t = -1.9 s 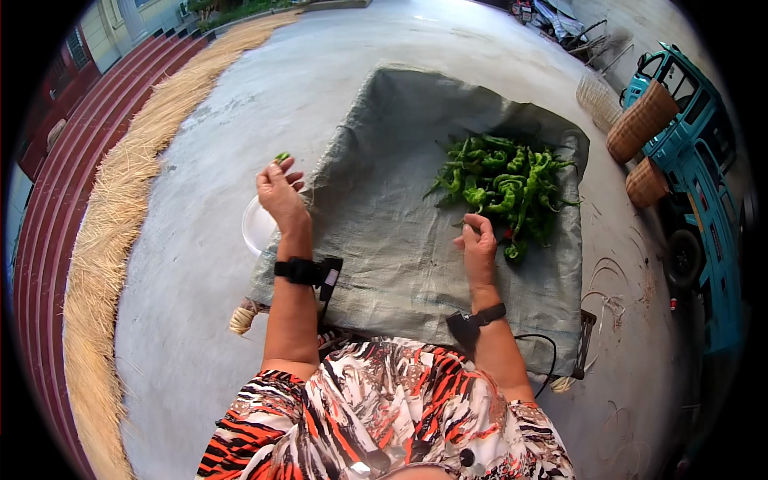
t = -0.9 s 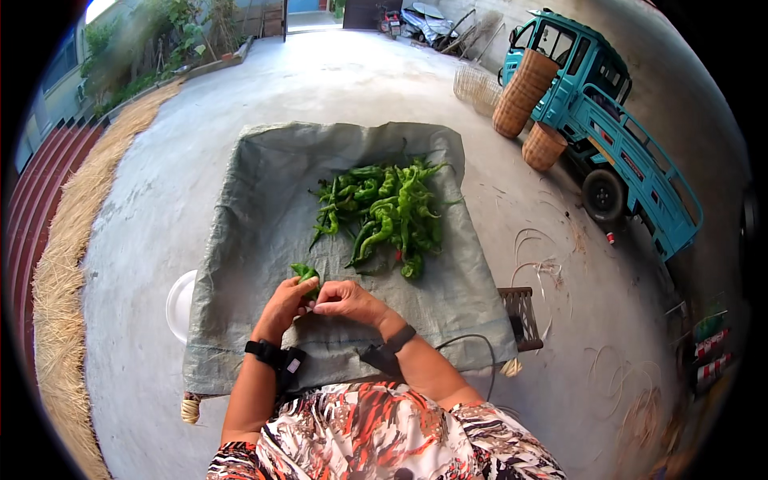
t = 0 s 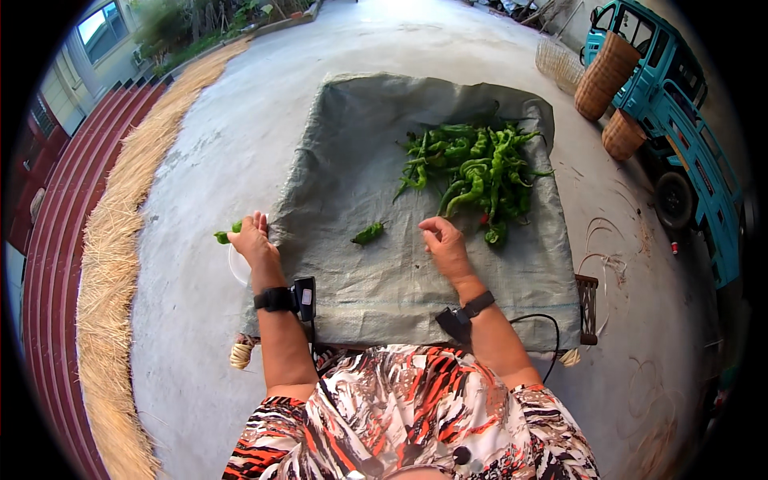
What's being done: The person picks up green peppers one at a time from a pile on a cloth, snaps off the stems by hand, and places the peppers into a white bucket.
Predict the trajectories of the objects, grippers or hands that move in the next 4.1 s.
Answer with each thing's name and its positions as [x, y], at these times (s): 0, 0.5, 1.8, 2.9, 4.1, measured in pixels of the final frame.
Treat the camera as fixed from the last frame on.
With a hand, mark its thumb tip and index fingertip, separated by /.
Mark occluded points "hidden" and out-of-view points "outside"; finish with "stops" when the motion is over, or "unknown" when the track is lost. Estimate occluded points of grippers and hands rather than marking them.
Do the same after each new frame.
left hand: [249, 210]/[235, 217] [372, 243]/[369, 228] [240, 213]/[241, 213] [391, 219]/[393, 216] [318, 192]/[320, 189]
right hand: [426, 231]/[422, 224] [423, 232]/[421, 226] [454, 230]/[458, 218] [416, 232]/[410, 238] [429, 225]/[423, 222]

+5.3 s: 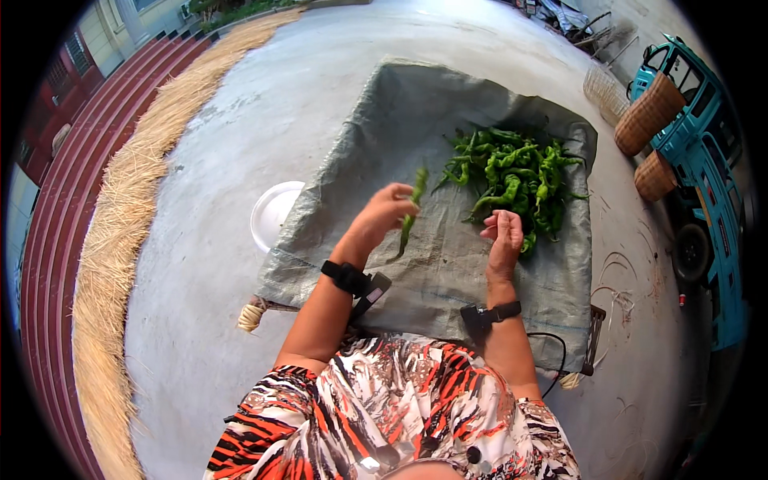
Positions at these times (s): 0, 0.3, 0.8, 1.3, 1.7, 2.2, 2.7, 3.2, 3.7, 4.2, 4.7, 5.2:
long green pepper: [412, 210] [299, 174] hidden hidden hidden hidden hidden hidden hidden hidden hidden hidden
stubby curled green pepper: [528, 242] [528, 237] [529, 228] [495, 212] [448, 229] [409, 193] [273, 174] hidden hidden hidden hidden hidden
bent dark green pepper: hidden hidden hidden hidden hidden hidden hidden [468, 226] [456, 222] [431, 201] [352, 160] [258, 181]
left hand: [413, 204]/[410, 189] [298, 163]/[298, 166] [311, 162]/[310, 156] [437, 208]/[438, 210] [437, 213]/[442, 222] [399, 181]/[402, 182] [272, 178]/[283, 170] [347, 163]/[346, 154] [454, 234]/[453, 220] [433, 198]/[436, 204] [352, 157]/[355, 162] [261, 182]/[263, 183]
right hand: [506, 210]/[496, 211] [526, 221]/[539, 215] [520, 231]/[542, 217] [491, 216]/[514, 196] [448, 227]/[454, 205] [479, 211]/[468, 212] [486, 222]/[490, 213] [464, 229]/[466, 216] [483, 212]/[479, 211] [445, 230]/[438, 235] [467, 218]/[469, 202] [480, 213]/[491, 196]

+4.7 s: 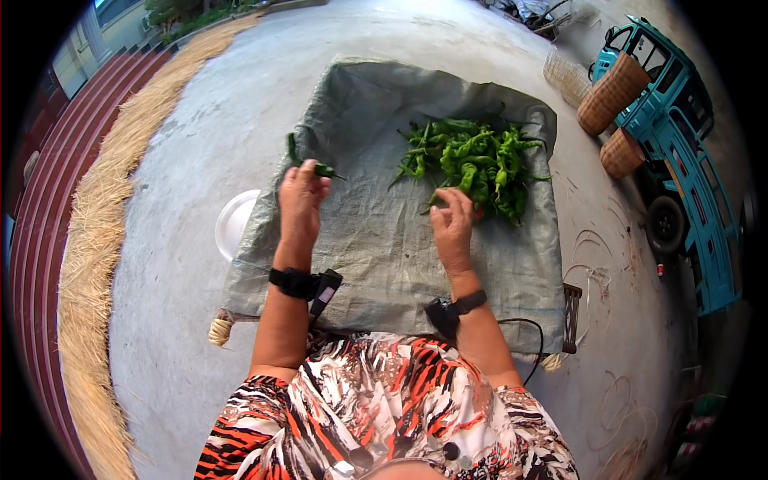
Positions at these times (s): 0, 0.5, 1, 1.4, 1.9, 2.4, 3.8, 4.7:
bent dark green pepper: [306, 164] [219, 194] hidden hidden hidden hidden hidden hidden
curved light green pepper: [457, 186] [453, 187] [427, 208] [402, 211] [407, 232] [356, 184] hidden hidden
slender dark green pepper: hidden hidden [388, 202] [363, 211] [363, 211] [363, 211] [382, 196] [218, 200]
left hand: [306, 161]/[310, 166] [221, 195]/[224, 195] [361, 182]/[363, 181] [399, 201]/[401, 199] [407, 235]/[394, 226] [352, 174]/[340, 171] [372, 209]/[364, 217] [228, 184]/[232, 182]
right hand: [427, 211]/[427, 195] [441, 205]/[450, 187] [445, 206]/[451, 200] [418, 219]/[414, 204] [417, 213]/[416, 210] [409, 221]/[403, 213] [414, 214]/[417, 207] [478, 204]/[467, 209]

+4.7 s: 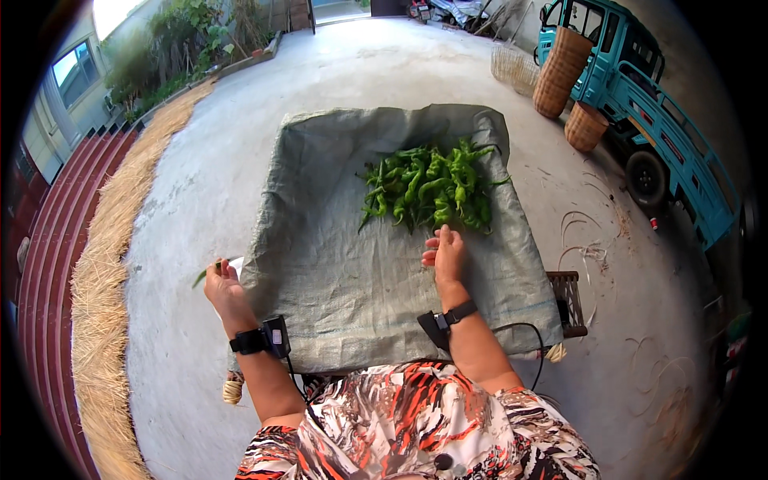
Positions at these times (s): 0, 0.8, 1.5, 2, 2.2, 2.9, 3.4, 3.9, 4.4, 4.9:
long twisted green pepper: hidden [442, 206] [376, 214] [320, 212] [240, 219] hidden hidden hidden hidden hidden
slim green pepper: hidden hidden hidden hidden hidden hidden [377, 246] [293, 220] [237, 304] hidden
left hand: [213, 256]/[217, 254] [344, 243]/[348, 239] [352, 237]/[362, 233] [334, 230]/[333, 223] [263, 222]/[256, 219] [223, 256]/[224, 251] [363, 243]/[356, 242] [295, 222]/[298, 224] [229, 252]/[221, 255] [361, 246]/[367, 243]
right hand: [447, 224]/[438, 232] [432, 226]/[445, 210] [376, 261]/[381, 245] [375, 268]/[370, 249] [431, 231]/[435, 217] [447, 225]/[450, 222] [385, 269]/[383, 267] [426, 233]/[426, 225] [443, 234]/[450, 222] [436, 239]/[442, 230]

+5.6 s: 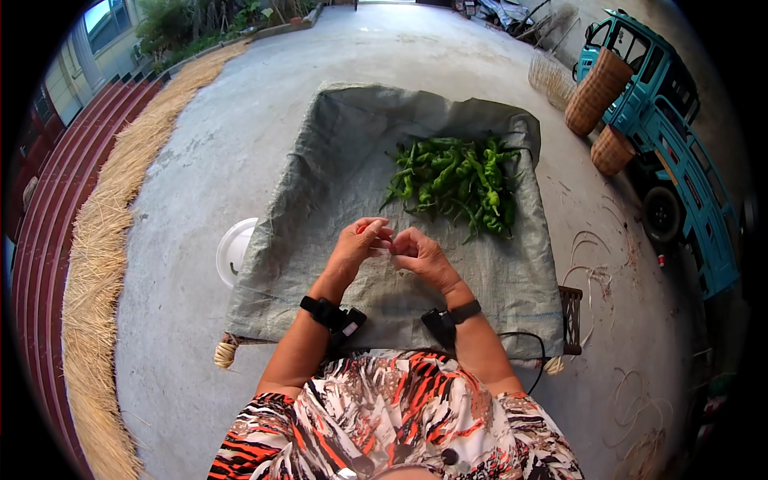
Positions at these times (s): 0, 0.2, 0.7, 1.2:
red chili pepper: [384, 236] [375, 229] [240, 211] [228, 203]
left hand: [381, 221]/[387, 220] [377, 219]/[382, 218] [242, 202]/[231, 196] [254, 204]/[229, 193]
right hand: [396, 254]/[399, 243] [398, 256]/[398, 248] [469, 226]/[479, 215] [467, 230]/[473, 224]

